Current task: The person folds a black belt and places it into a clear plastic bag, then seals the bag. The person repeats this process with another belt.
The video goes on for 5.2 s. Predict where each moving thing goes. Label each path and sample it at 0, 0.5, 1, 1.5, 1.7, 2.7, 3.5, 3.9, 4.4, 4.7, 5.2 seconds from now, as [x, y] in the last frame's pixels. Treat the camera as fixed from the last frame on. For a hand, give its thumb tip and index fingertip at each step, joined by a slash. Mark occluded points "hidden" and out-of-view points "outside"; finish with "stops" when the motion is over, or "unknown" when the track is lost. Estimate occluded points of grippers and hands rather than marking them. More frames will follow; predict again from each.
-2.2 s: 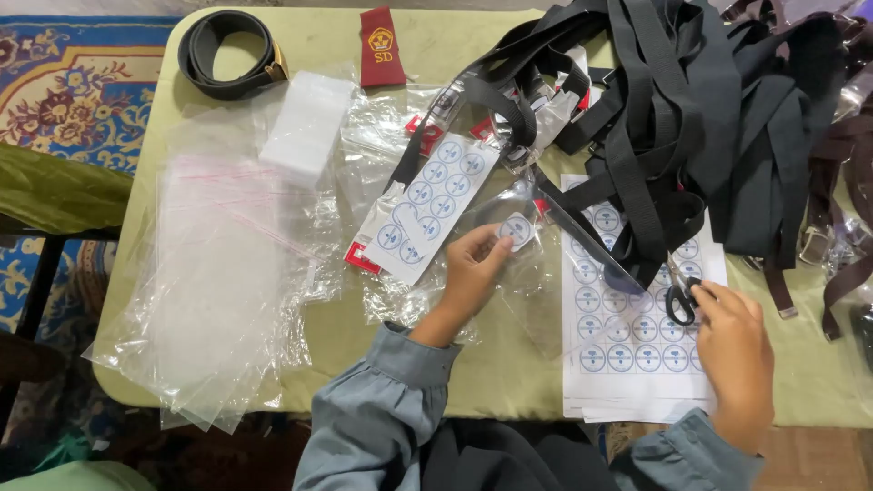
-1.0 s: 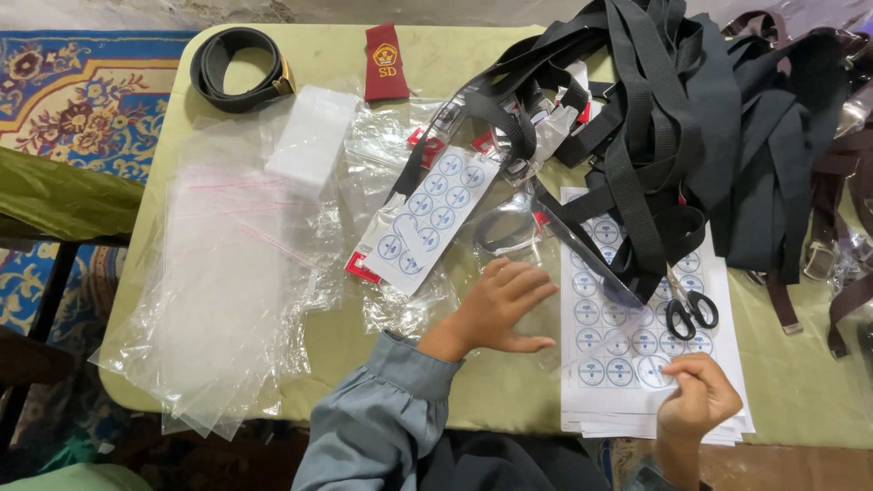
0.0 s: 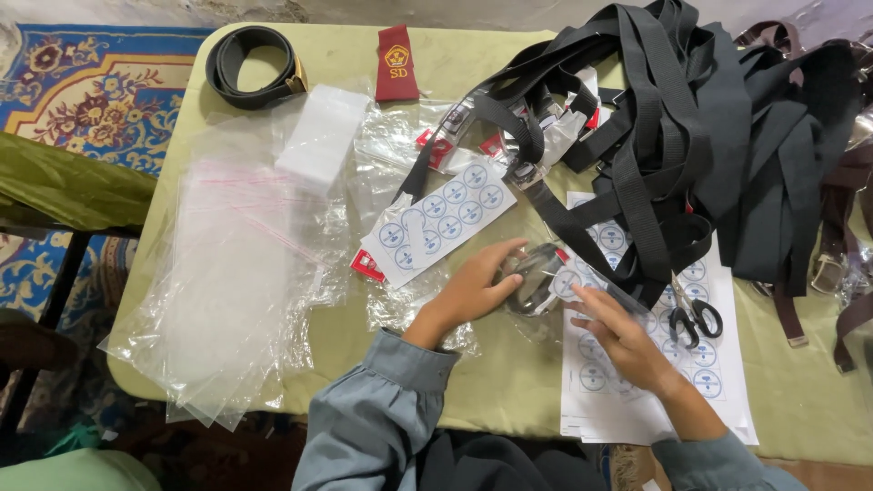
cut-out blue logo label: [569, 285] [537, 325] [526, 325] [519, 320] [517, 320] [519, 330] [556, 389] [578, 331] [542, 292] [549, 301] [552, 297]
coiled black belt with red tag: [536, 277] [534, 288] [534, 287] [537, 287] [537, 287] [522, 292] [534, 351] [536, 323] [507, 288] stops
clear plastic bag: [573, 303] [581, 321] [583, 323] [583, 323] [583, 323] [585, 305] [593, 301] [561, 264] [527, 234] [537, 236] [527, 237]
left hand: [520, 281]/[527, 241] [523, 286]/[521, 241] [520, 290]/[519, 240] [520, 290]/[520, 242] [519, 291]/[520, 242] [507, 305]/[498, 256] [530, 366]/[536, 286] [535, 312]/[529, 281] [484, 249]/[492, 241] [494, 258]/[494, 255] [486, 262]/[443, 211]
right hand: [588, 324]/[576, 284] [580, 344]/[550, 323] [572, 349]/[542, 329] [564, 351]/[532, 336] [564, 352]/[532, 335] [624, 453]/[587, 445] [605, 405]/[596, 374] [605, 308]/[600, 286] [570, 259]/[569, 252] [575, 266]/[575, 259] [584, 263]/[584, 243]

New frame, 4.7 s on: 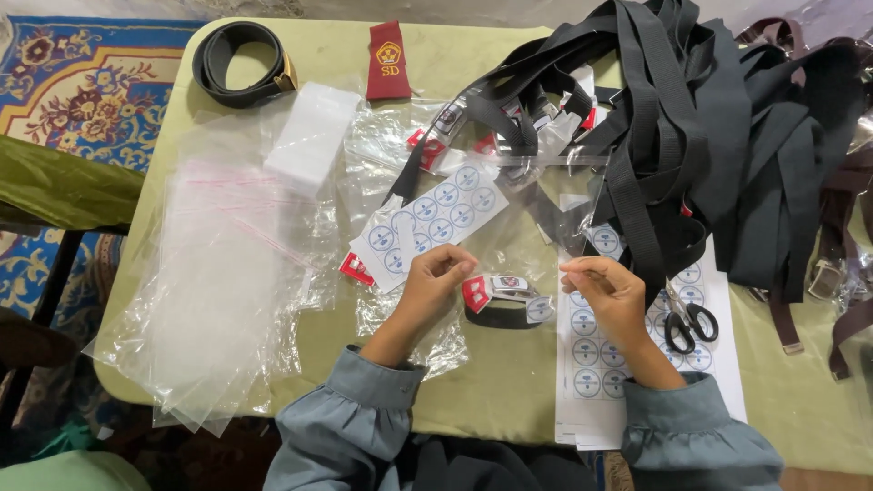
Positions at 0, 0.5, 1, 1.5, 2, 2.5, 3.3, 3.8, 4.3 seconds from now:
cut-out blue logo label: [539, 310] [542, 307] [540, 304] [542, 308] [560, 322] [577, 336] [563, 297] [582, 328] outside
coiled black belt with red tag: [502, 301] [502, 297] [503, 293] [505, 293] [511, 296] [536, 329] [524, 290] [546, 313] [848, 389]
clear plastic bag: [525, 245] [514, 247] [514, 253] [516, 262] [523, 293] [537, 313] [535, 273] [556, 297] [848, 383]
left hand: [483, 265]/[483, 261] [475, 270]/[431, 217] [471, 266]/[469, 252] [463, 265]/[469, 259] [465, 295]/[462, 289] [472, 282]/[501, 274] [503, 304]/[505, 276] [502, 321]/[513, 270] [484, 285]/[508, 292]
right hand: [567, 273]/[567, 266] [575, 270]/[576, 250] [574, 274]/[577, 253] [585, 272]/[588, 254] [591, 293]/[582, 291] [620, 285]/[607, 276] [621, 289]/[595, 249] [578, 338]/[619, 273] outside/[843, 440]

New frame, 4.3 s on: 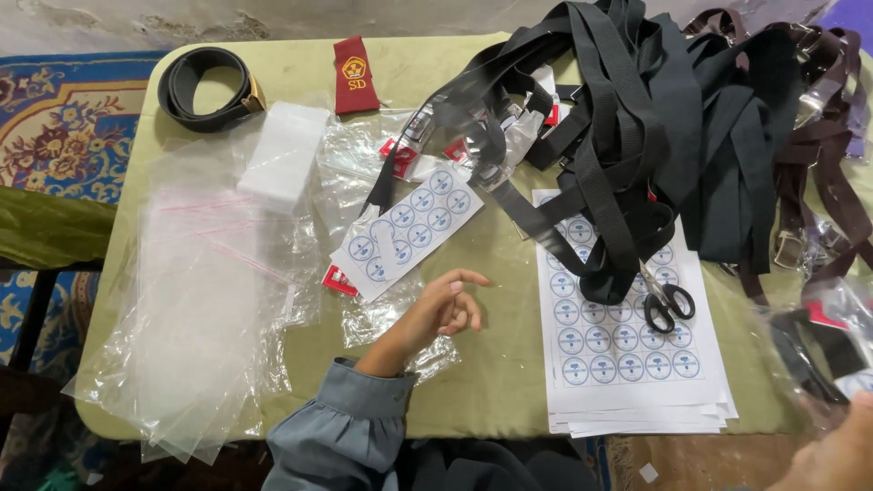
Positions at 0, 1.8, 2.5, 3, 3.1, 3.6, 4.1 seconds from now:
cut-out blue logo label: [857, 386] [829, 381] [825, 388] [821, 398] stops
coiled black belt with red tag: [820, 349] [804, 345] [801, 348] [795, 354] stops
clear plastic bag: [820, 344] [803, 341] [802, 344] [800, 357] stops
clear plastic bag: hidden [204, 336] [316, 273] [377, 335] [377, 334] [373, 347] [373, 347]
long black belt with red tag: [546, 236] [546, 236] [546, 236] [525, 256] [515, 266] [480, 472] [471, 429]
left hand: [464, 284]/[488, 288] [268, 299]/[226, 282] [336, 293]/[343, 265] [453, 366]/[448, 321] [456, 356]/[457, 327] [481, 408]/[470, 427] [331, 414]/[311, 427]
right hand: [866, 397]/[822, 399] [844, 374]/[814, 401] [842, 356]/[807, 380] [598, 301]/[588, 277] [569, 298]/[555, 291] [528, 457]/[534, 438] [638, 379]/[620, 369]

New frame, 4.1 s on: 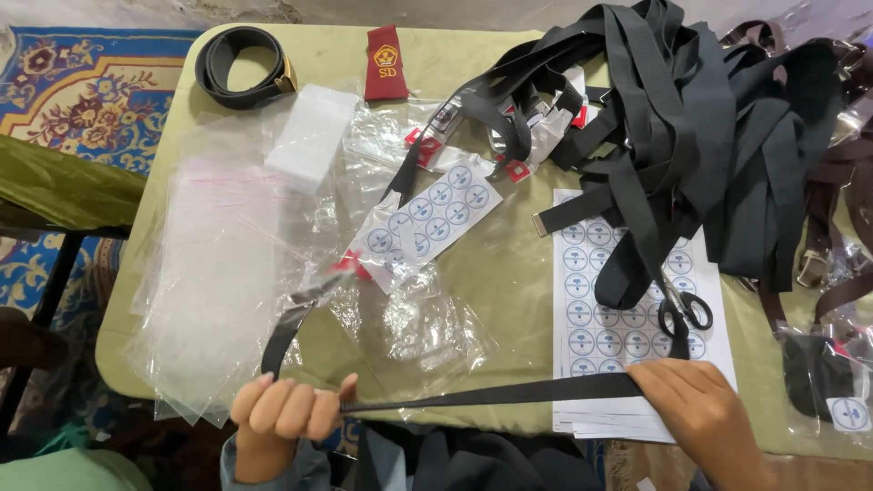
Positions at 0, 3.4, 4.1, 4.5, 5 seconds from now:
long black belt with red tag: [491, 396] [546, 343] [527, 329] [480, 311] [476, 330]
left hand: [343, 383]/[324, 394] [254, 284]/[243, 268] [500, 272]/[511, 239] [503, 186]/[519, 181] [521, 204]/[545, 189]
right hand: [651, 378]/[634, 367] outside [556, 302]/[544, 314] [630, 151]/[611, 124] [534, 153]/[493, 120]

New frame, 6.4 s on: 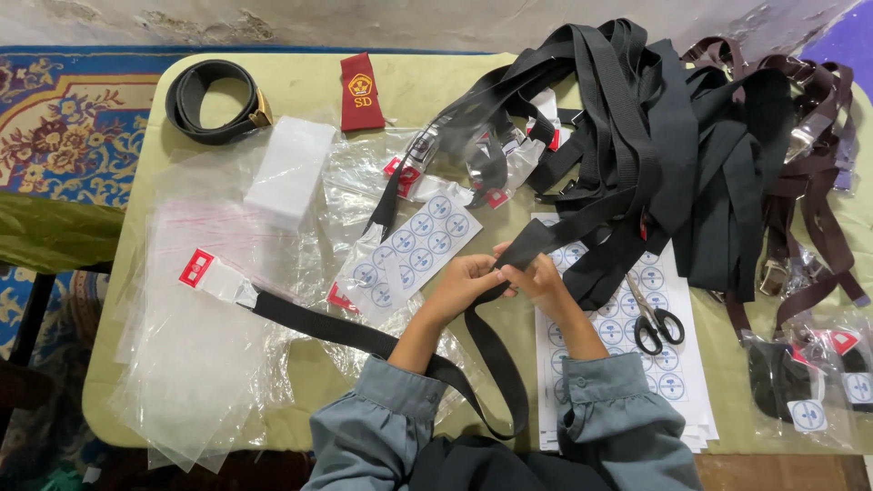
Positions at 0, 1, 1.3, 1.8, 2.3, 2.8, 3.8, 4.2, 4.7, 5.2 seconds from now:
left hand: [509, 276]/[511, 275] [512, 272]/[513, 282] [513, 268]/[516, 283] [508, 282]/[517, 266] [506, 278]/[510, 248] [516, 284]/[510, 247] [510, 270]/[503, 230] [502, 260]/[486, 219] [503, 264]/[498, 232] [504, 264]/[501, 243]
right hand: [496, 269]/[494, 249] [539, 242]/[527, 227] [513, 273]/[512, 255] [511, 266]/[497, 255] [527, 264]/[519, 237] [527, 261]/[526, 259] [518, 262]/[526, 229] [504, 268]/[496, 260] [502, 270]/[501, 266] [506, 261]/[501, 261]

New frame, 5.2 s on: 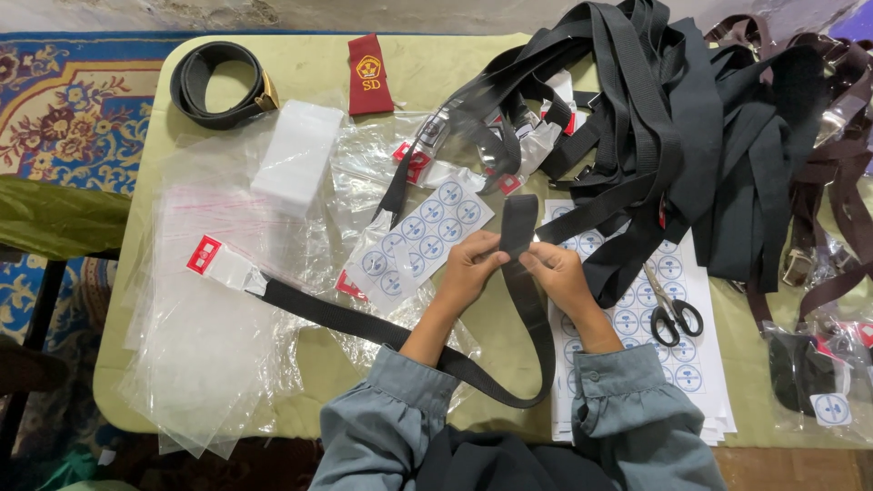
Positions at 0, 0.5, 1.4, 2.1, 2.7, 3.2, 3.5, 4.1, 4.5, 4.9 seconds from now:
left hand: [515, 253]/[512, 231] [515, 253]/[510, 236] [527, 282]/[530, 280] [520, 272]/[527, 265] [520, 279]/[517, 276] [526, 280]/[513, 291] [529, 274]/[513, 294] [518, 271]/[525, 269] [521, 272]/[525, 256] [518, 269]/[524, 260]
right hand: [517, 249]/[512, 249] [519, 252]/[516, 250] [576, 244]/[543, 220] [541, 293]/[516, 237] [531, 310]/[511, 252] [525, 304]/[520, 254] [529, 292]/[524, 253] [534, 284]/[532, 254] [533, 271]/[534, 242] [553, 263]/[548, 241]

